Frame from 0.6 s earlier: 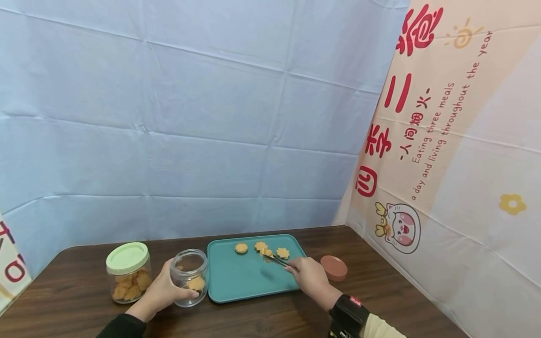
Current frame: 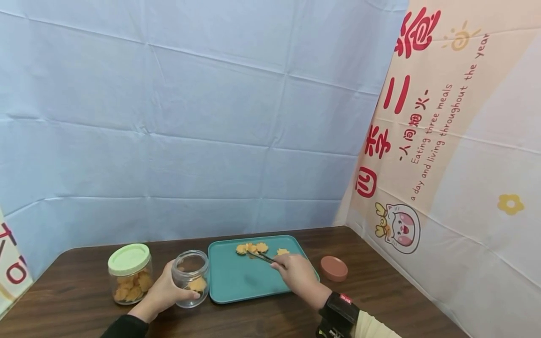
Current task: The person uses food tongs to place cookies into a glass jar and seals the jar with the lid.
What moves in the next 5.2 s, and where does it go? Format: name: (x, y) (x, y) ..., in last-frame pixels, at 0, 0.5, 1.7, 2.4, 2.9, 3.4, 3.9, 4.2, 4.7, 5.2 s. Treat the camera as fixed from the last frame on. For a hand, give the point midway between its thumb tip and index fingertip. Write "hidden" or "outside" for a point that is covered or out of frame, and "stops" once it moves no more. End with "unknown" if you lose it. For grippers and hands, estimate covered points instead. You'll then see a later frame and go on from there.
metal food tongs: (265, 258) (248, 255) (226, 259) (212, 261) (227, 255) (251, 253) (263, 255) (269, 255) (272, 255) (278, 257)
flower-shaped butter cookie: (251, 249) (233, 245) (211, 250) (197, 253) (193, 284) (193, 284) hidden hidden hidden hidden
right hand: (277, 264) (261, 261) (239, 266) (225, 267) (238, 261) (260, 260) (272, 261) (279, 262) (284, 262) (289, 263)

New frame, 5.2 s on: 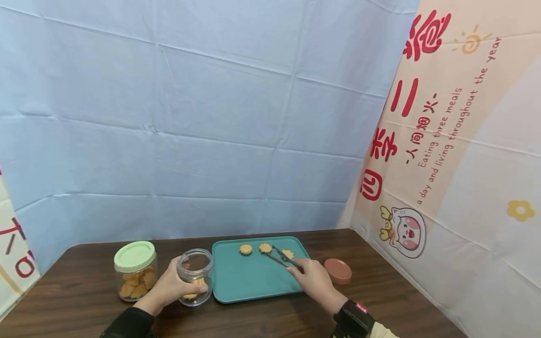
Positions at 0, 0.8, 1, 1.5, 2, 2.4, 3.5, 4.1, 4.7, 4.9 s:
metal food tongs: (282, 258) (291, 263) (293, 263) (298, 264) (298, 263) (297, 262) (296, 257) (294, 261) (289, 259) (282, 255)
flower-shaped butter cookie: (287, 254) (287, 254) (287, 254) (287, 254) (287, 254) (287, 254) (288, 252) (284, 251) (276, 248) (269, 244)
right hand: (294, 265) (300, 268) (303, 269) (311, 268) (309, 268) (307, 267) (308, 264) (305, 266) (298, 264) (291, 261)

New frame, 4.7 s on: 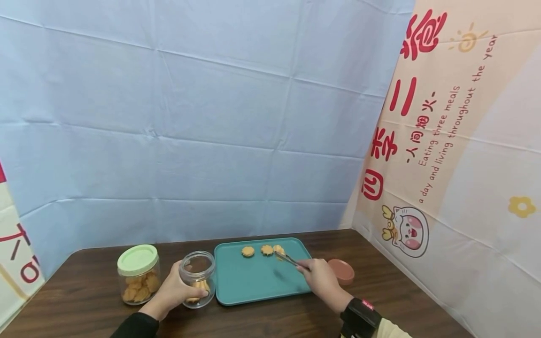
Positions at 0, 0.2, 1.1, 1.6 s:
metal food tongs: (292, 261) (285, 257) (247, 254) (242, 254)
flower-shaped butter cookie: (279, 251) (271, 247) (233, 243) (228, 244)
right hand: (301, 266) (294, 263) (259, 259) (255, 260)

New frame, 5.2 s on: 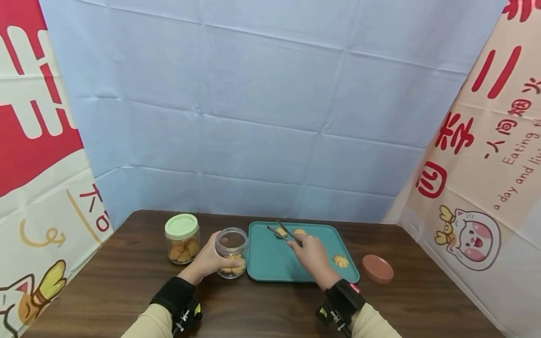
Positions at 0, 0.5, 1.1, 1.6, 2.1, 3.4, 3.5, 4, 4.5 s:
metal food tongs: (284, 234) (287, 235) (290, 237) (289, 238) (288, 238) (290, 238) (290, 237) stops
right hand: (295, 239) (298, 240) (298, 242) (297, 244) (296, 242) (298, 246) (299, 245) (301, 246) (305, 244)

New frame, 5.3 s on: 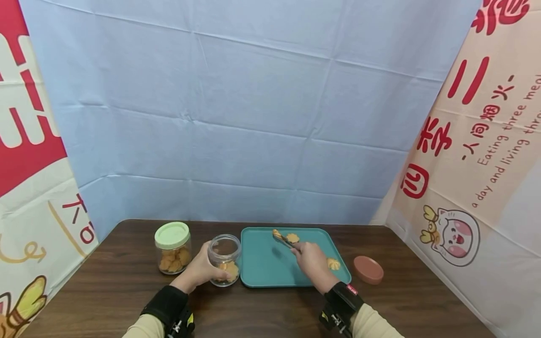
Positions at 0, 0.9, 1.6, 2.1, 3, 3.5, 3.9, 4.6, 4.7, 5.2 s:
metal food tongs: (287, 243) (284, 243) (281, 243) (275, 243) (262, 243) (247, 245) (240, 246) (257, 244) (260, 243) (275, 243)
round ridged butter cookie: (277, 234) (275, 234) (270, 233) (264, 232) (250, 233) (233, 235) (227, 238) (225, 268) (225, 268) hidden
right hand: (297, 249) (295, 251) (292, 250) (287, 251) (274, 250) (260, 252) (254, 254) (268, 251) (272, 250) (287, 250)

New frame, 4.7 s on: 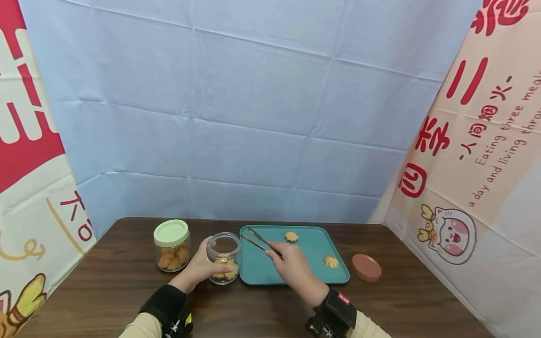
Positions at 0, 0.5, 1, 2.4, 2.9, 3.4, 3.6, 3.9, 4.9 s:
metal food tongs: (260, 241) (275, 241) (281, 244) (291, 247) (294, 248) (297, 248) (298, 249) (300, 249) (304, 248)
right hand: (272, 248) (287, 249) (292, 250) (303, 254) (305, 254) (309, 255) (310, 255) (311, 255) (317, 253)

